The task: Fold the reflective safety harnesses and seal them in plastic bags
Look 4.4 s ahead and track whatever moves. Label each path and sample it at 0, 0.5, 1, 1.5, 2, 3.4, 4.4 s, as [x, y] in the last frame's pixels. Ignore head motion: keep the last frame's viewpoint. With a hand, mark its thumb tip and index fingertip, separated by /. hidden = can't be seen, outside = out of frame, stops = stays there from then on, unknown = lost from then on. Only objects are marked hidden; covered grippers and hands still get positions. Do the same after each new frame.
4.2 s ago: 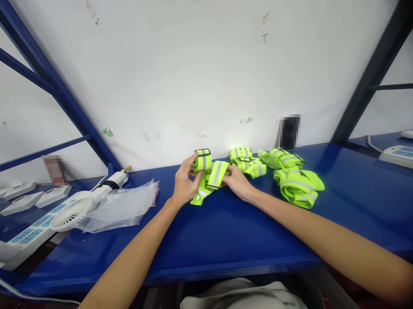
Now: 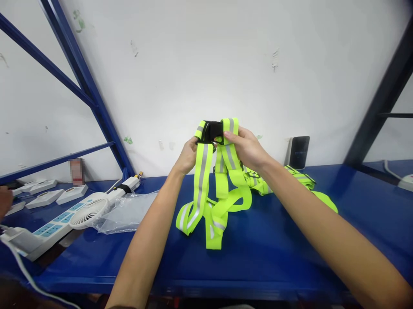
neon yellow reflective safety harness: [217, 182] [222, 177] [221, 183] [223, 187] [223, 187] [203, 170] [218, 178]
left hand: [211, 147]/[208, 141] [211, 135]/[213, 123] [198, 133]/[201, 138] [207, 138]/[209, 143] [212, 144]/[212, 143] [189, 126]/[179, 121] [204, 137]/[202, 127]
right hand: [223, 131]/[218, 130] [224, 122]/[223, 121] [226, 126]/[216, 136] [228, 152]/[218, 135] [232, 141]/[223, 139] [230, 170]/[247, 175] [235, 141]/[223, 121]

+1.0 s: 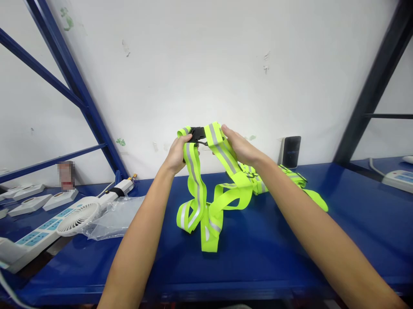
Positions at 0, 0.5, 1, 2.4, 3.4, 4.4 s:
neon yellow reflective safety harness: [215, 185] [217, 188] [217, 188] [197, 172] [212, 179] [215, 186]
left hand: [191, 134]/[195, 139] [201, 139]/[203, 144] [205, 146]/[205, 144] [182, 127]/[172, 123] [197, 138]/[195, 128] [213, 147]/[205, 126]
right hand: [218, 127]/[209, 137] [222, 153]/[211, 136] [226, 142]/[217, 140] [224, 171]/[240, 175] [228, 141]/[216, 122] [224, 139]/[212, 137]

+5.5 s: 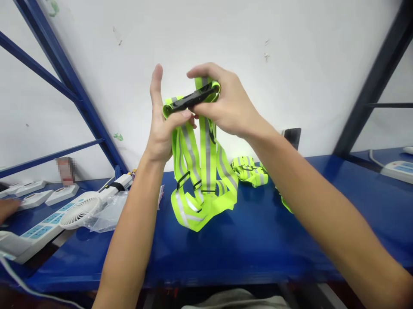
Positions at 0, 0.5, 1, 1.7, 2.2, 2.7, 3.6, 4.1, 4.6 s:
neon yellow reflective safety harness: [203, 159] [237, 122] [246, 122] [230, 160] [213, 163] [226, 153] [214, 176] [223, 165] [223, 167]
left hand: [182, 101]/[163, 69] [200, 157]/[205, 155] [174, 119]/[170, 118] [209, 122]/[205, 112] [180, 120]/[188, 116] [202, 84]/[203, 79] [211, 119]/[205, 134] [185, 116]/[191, 121] [195, 125]/[210, 134]
right hand: [190, 104]/[187, 79] [240, 54]/[237, 38] [263, 69]/[270, 57] [221, 108]/[222, 108] [243, 135]/[235, 130] [230, 94]/[236, 83] [201, 132]/[201, 133] [221, 114]/[220, 113] [219, 118]/[218, 115]

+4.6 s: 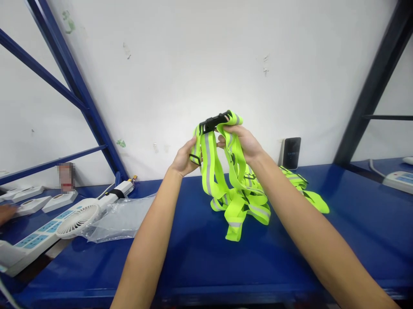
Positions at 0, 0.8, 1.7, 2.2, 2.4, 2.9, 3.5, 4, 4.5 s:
neon yellow reflective safety harness: [226, 176] [227, 184] [228, 184] [228, 183] [228, 183] [220, 180] [216, 177] [214, 177] [218, 180]
left hand: [198, 135]/[212, 143] [211, 151]/[213, 146] [210, 146]/[210, 148] [210, 132]/[213, 143] [211, 135]/[210, 132] [209, 133]/[204, 134] [201, 129]/[195, 126] [203, 135]/[199, 132] [204, 142]/[203, 130]
right hand: [222, 128]/[221, 125] [227, 151]/[217, 138] [221, 149]/[216, 142] [217, 141]/[219, 141] [217, 141]/[218, 142] [218, 135]/[220, 133] [210, 128]/[212, 145] [216, 132]/[226, 136] [215, 139]/[215, 135]

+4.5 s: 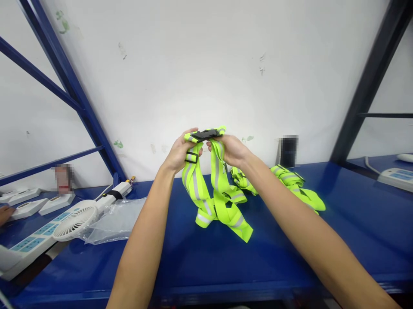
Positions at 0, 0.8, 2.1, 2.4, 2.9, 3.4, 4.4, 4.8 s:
left hand: [200, 143]/[199, 130] [201, 136]/[199, 141] [203, 136]/[197, 132] [200, 133]/[198, 135] [196, 131]/[185, 132] [202, 136]/[198, 138] stops
right hand: [211, 138]/[211, 135] [210, 136]/[213, 127] [215, 135]/[212, 130] [214, 129]/[212, 130] [212, 129]/[214, 133] [213, 132]/[213, 133] [210, 136]/[212, 133] [212, 145]/[210, 139]

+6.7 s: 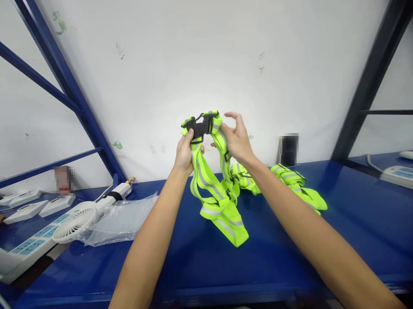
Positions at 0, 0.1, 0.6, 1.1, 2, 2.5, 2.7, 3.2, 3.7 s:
left hand: [195, 126]/[198, 132] [194, 125]/[197, 131] [194, 125]/[197, 131] [196, 126]/[196, 130] [197, 128]/[195, 134] [200, 134]/[200, 138] [203, 133]/[202, 138] [203, 135]/[204, 142] [204, 131]/[206, 137]
right hand: [218, 122]/[224, 117] [215, 128]/[221, 116] [215, 135]/[218, 133] [224, 131]/[223, 126] [217, 144]/[220, 148] [218, 138]/[221, 135] [218, 138]/[223, 135] [217, 128]/[219, 128] unknown

